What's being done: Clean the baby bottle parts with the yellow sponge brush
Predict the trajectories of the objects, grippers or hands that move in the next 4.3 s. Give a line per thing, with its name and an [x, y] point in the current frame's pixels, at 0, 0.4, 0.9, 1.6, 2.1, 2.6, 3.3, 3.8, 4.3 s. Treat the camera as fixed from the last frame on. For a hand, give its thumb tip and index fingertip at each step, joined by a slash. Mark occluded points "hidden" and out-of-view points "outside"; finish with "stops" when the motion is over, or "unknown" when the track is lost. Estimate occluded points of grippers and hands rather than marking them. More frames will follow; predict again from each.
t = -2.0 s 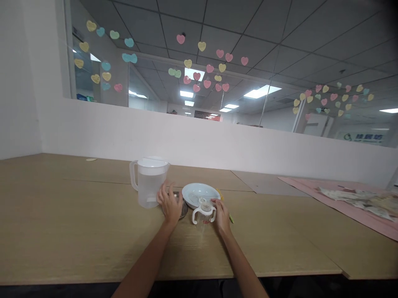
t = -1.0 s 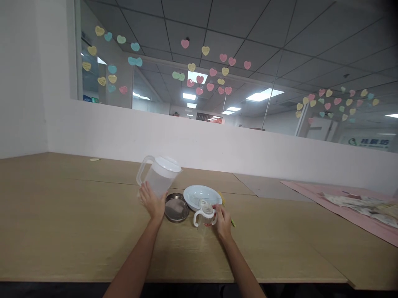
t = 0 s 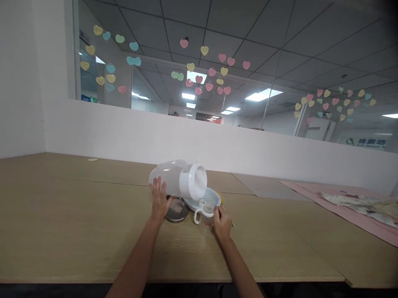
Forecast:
translucent plastic pitcher: [178, 180] [184, 187] [159, 175] [153, 181] stops
yellow sponge brush with green handle: [225, 206] [225, 206] [225, 206] [225, 206] [225, 206] [224, 211] [222, 207] [223, 203] [234, 197]
left hand: [173, 193]/[165, 182] [175, 196]/[175, 186] [167, 188]/[143, 182] [163, 190]/[139, 188] [166, 188]/[143, 184] [194, 205]/[199, 199] [199, 200]/[201, 196] [199, 201]/[200, 205] [195, 197]/[200, 197]
right hand: [216, 207]/[214, 216] [216, 207]/[214, 216] [216, 207]/[214, 215] [217, 206]/[214, 214] [225, 211]/[229, 208] [223, 211]/[224, 211] [226, 210]/[227, 207] [228, 210]/[227, 208] [237, 212]/[235, 207]

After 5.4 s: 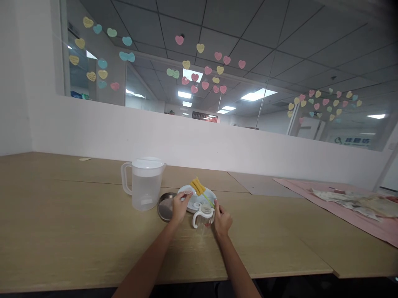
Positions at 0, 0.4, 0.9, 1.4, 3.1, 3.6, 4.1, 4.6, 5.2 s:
thin straw with white weight: [187, 195] [185, 193] [184, 188] [186, 188] [171, 198] [170, 207] [169, 217] stops
left hand: [191, 193]/[192, 195] [192, 193]/[190, 191] [189, 191]/[187, 190] [190, 192]/[189, 191] [175, 207]/[176, 201] [176, 198]/[179, 195] [195, 205]/[199, 205] [193, 201]/[195, 197] [190, 199]/[189, 188]
right hand: [217, 201]/[212, 211] [217, 200]/[213, 209] [216, 204]/[212, 211] [218, 202]/[213, 212] [215, 202]/[215, 203] unknown

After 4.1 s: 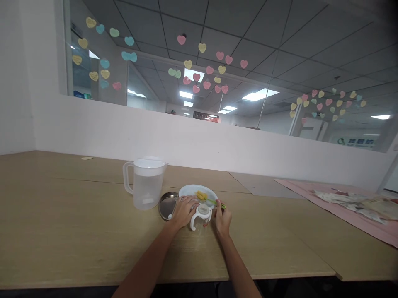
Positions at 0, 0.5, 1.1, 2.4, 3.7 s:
left hand: [197, 205]/[200, 205] [194, 200]/[196, 197] [191, 199]/[191, 188] [192, 200]/[191, 188] [189, 192]/[189, 188]
right hand: [219, 201]/[215, 203] [223, 199]/[217, 203] [228, 200]/[221, 204] [228, 197]/[221, 204] [222, 196]/[217, 203]

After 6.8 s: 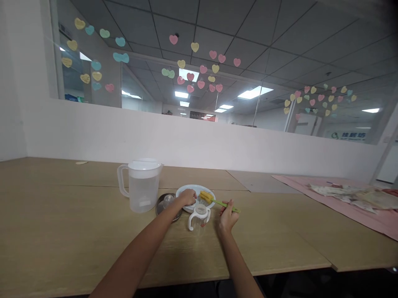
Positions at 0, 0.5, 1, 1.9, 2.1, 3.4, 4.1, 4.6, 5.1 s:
white bottle collar with nipple: hidden [198, 197] [193, 193] [190, 204] stops
left hand: [195, 201]/[196, 200] [199, 204]/[199, 199] [194, 199]/[199, 195] [188, 199]/[191, 196] [188, 198]/[190, 196] [191, 201]/[192, 199] [193, 202]/[196, 197] [190, 201]/[194, 196] [189, 200]/[193, 194]

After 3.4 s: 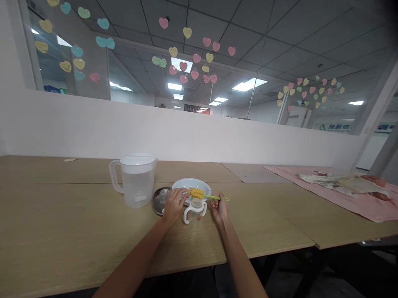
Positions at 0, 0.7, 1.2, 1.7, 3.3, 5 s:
white bottle collar with nipple: [187, 197] [187, 196] [186, 195] [186, 196] [166, 194] [182, 190]
left hand: [186, 194]/[188, 192] [188, 196]/[191, 191] [186, 195]/[190, 189] [185, 194]/[188, 187] [164, 193]/[166, 196] [183, 194]/[181, 184]
right hand: [222, 189]/[219, 199] [223, 189]/[219, 199] [226, 189]/[219, 197] [226, 189]/[221, 197] [225, 188]/[219, 197] [217, 187]/[211, 194]

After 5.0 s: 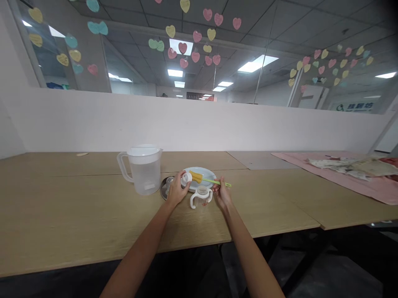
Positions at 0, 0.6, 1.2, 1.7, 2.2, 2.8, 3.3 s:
white bottle collar with nipple: [187, 178] [183, 178] [186, 177] [186, 177] [176, 185] hidden hidden
left hand: [188, 182]/[185, 173] [186, 179]/[185, 173] [188, 181]/[188, 171] [186, 180]/[186, 172] [176, 186]/[176, 184] [175, 185]/[169, 183] [174, 184]/[170, 184]

